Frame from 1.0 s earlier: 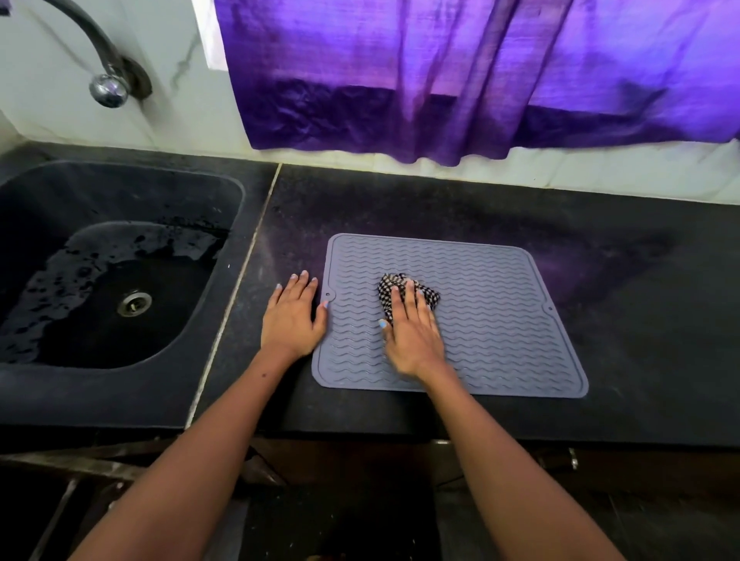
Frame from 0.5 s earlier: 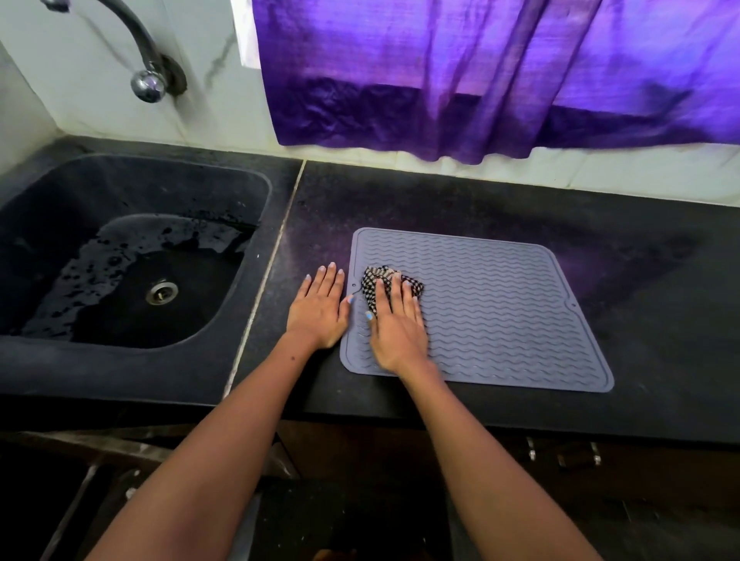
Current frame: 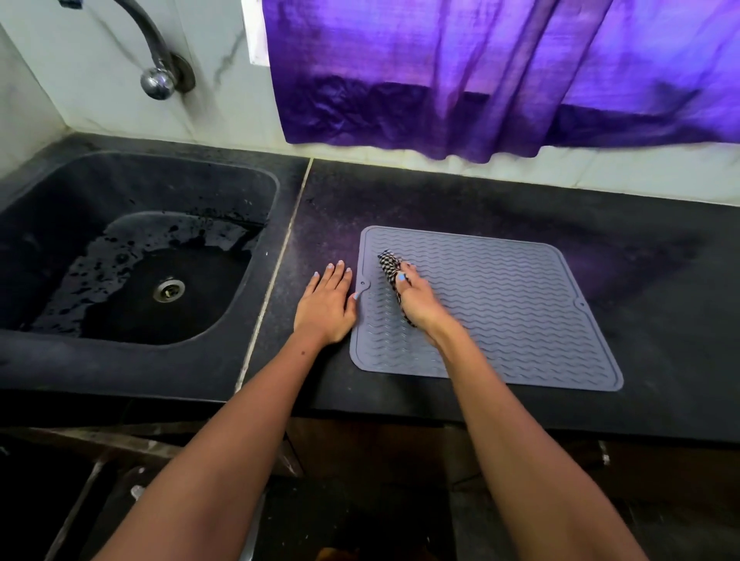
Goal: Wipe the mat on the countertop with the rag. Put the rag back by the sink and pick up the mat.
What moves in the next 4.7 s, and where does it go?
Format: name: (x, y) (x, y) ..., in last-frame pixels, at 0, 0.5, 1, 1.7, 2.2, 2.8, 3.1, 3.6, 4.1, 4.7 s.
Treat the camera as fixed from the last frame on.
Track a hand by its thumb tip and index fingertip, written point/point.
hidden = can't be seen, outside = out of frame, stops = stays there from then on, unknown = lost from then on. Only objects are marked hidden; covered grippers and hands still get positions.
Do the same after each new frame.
black and white checkered rag: (394, 278) (373, 300) (445, 310) (487, 311) (560, 307) (605, 296) (565, 313) (530, 269) (504, 222) (436, 234)
left hand: (354, 291)/(347, 265) (345, 293)/(346, 264) (367, 299)/(346, 268) (367, 298)/(346, 268) (369, 299)/(346, 268) (368, 299)/(346, 269) (369, 298)/(347, 268) (368, 296)/(346, 268) (370, 296)/(348, 267) (415, 294)/(384, 233)
right hand: (396, 275)/(401, 259) (367, 313)/(369, 288) (414, 329)/(433, 296) (452, 330)/(469, 300) (524, 320)/(539, 290) (584, 312)/(597, 292) (546, 333)/(554, 311) (504, 306)/(514, 275) (474, 263)/(479, 238) (391, 259)/(385, 269)

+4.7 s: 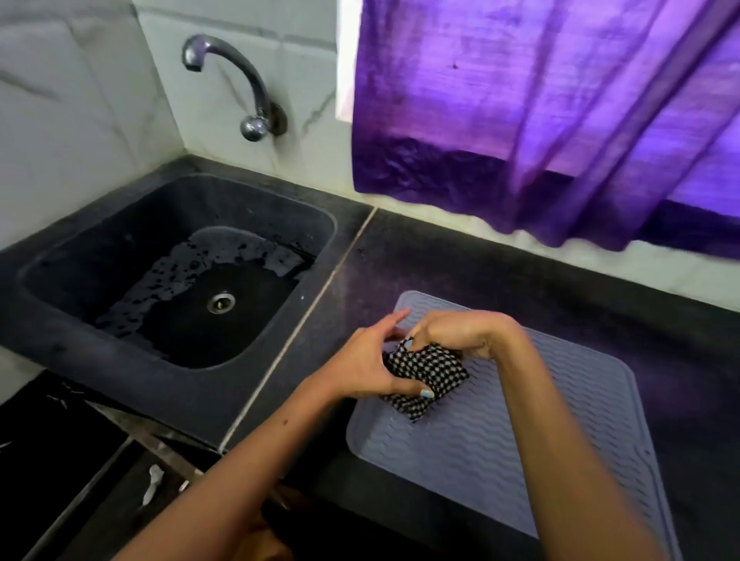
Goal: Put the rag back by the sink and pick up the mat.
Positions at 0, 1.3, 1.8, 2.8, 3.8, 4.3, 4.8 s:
black and white checkered rag: (424, 375) (188, 160) (185, 157) (188, 165) stops
grey ribbed silicone mat: (509, 416) hidden hidden (498, 412) (500, 402) (412, 284) (390, 292)
left hand: (426, 392)/(413, 312) (181, 161)/(166, 150) (176, 159)/(168, 149) (411, 334)/(392, 332) (388, 336)/(390, 338) (372, 332)/(354, 316) (372, 330)/(364, 309)
right hand: (411, 344)/(404, 352) (196, 160)/(190, 153) (198, 164)/(192, 147) (546, 372)/(548, 357) (655, 349)/(652, 348) (452, 185)/(449, 179) (425, 200)/(415, 196)

